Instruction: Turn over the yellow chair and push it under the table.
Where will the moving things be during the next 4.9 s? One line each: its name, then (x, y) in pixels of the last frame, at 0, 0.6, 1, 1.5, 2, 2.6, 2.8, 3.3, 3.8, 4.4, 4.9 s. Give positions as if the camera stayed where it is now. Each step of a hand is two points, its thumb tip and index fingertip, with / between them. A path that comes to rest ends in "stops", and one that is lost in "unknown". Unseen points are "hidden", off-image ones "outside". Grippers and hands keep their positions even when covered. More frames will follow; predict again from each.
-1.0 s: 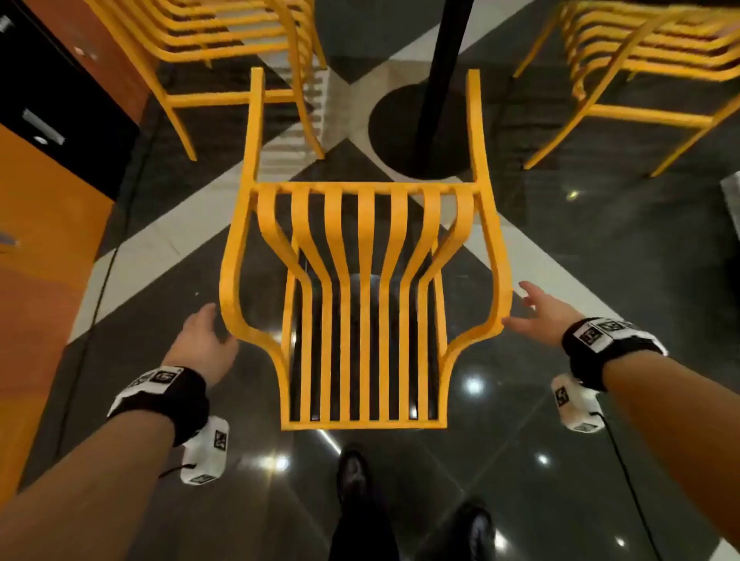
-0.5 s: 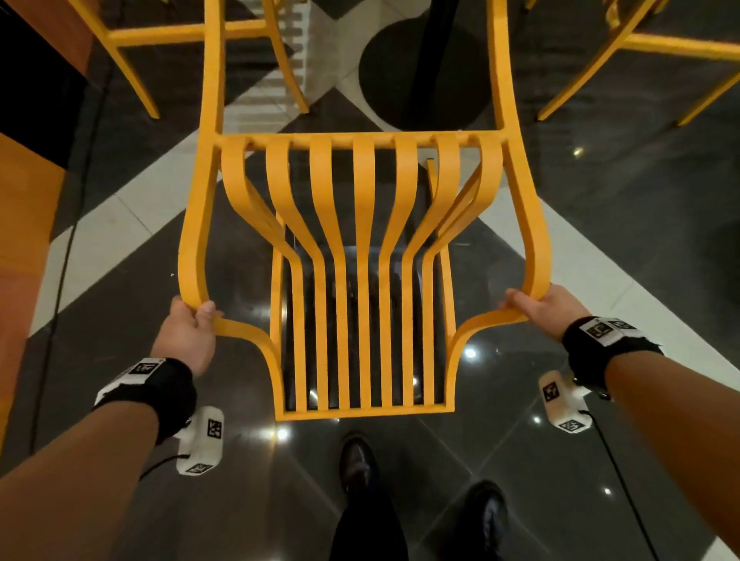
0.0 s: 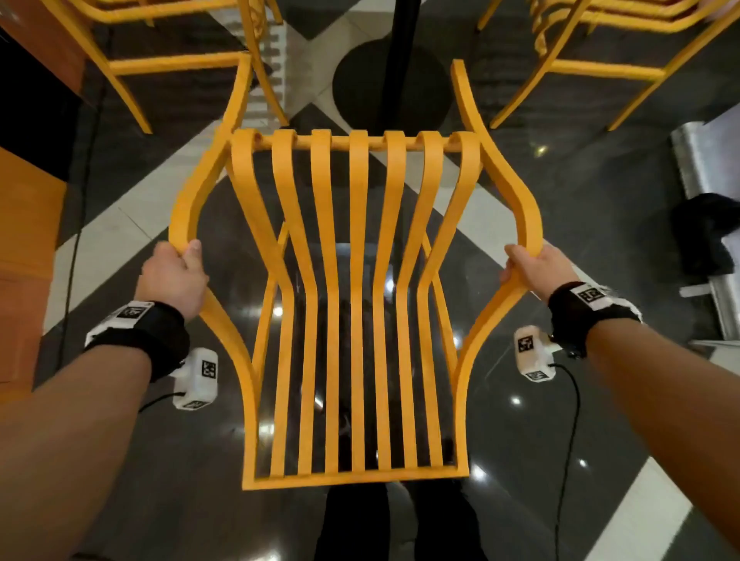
yellow slatted armchair: (357, 289) (392, 315) (388, 317) (388, 314) (414, 281) (419, 201) (422, 180) (439, 143) (443, 115) (429, 94) (429, 89)
left hand: (195, 236)/(187, 261) (225, 201)/(207, 187) (369, 429)/(358, 429) (347, 459)/(328, 451) (380, 412)/(362, 412) (323, 264)/(315, 252) (333, 216)/(326, 205) (395, 150)/(383, 141) (431, 101)/(412, 97) (411, 44)/(395, 44) (386, 20)/(363, 13)
right hand: (510, 248)/(503, 276) (534, 280)/(541, 284) (546, 245)/(554, 245) (571, 253)/(573, 259) (557, 531)/(541, 467) (588, 318)/(569, 297) (591, 260)/(594, 258) (682, 155)/(638, 174) (659, 105)/(651, 111) (631, 54)/(621, 56) (622, 39)/(636, 18)

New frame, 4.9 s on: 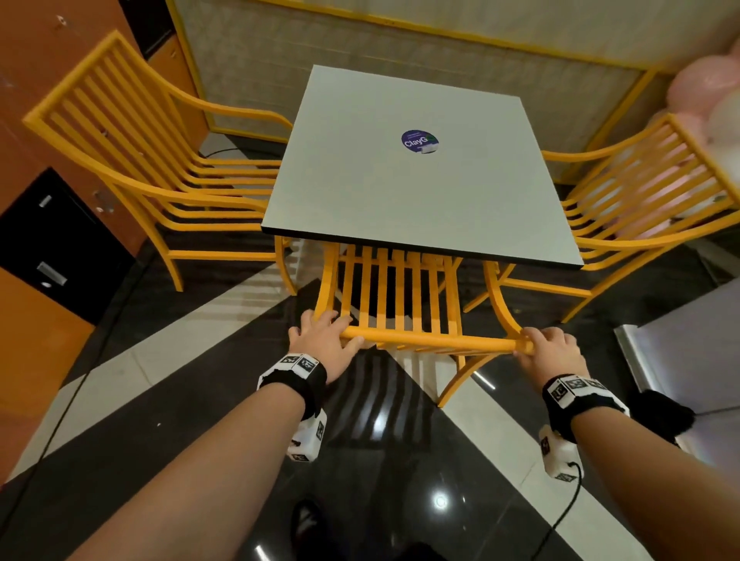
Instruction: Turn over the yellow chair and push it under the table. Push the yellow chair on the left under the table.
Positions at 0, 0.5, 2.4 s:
yellow slatted armchair: (405, 312) (393, 325) (393, 325)

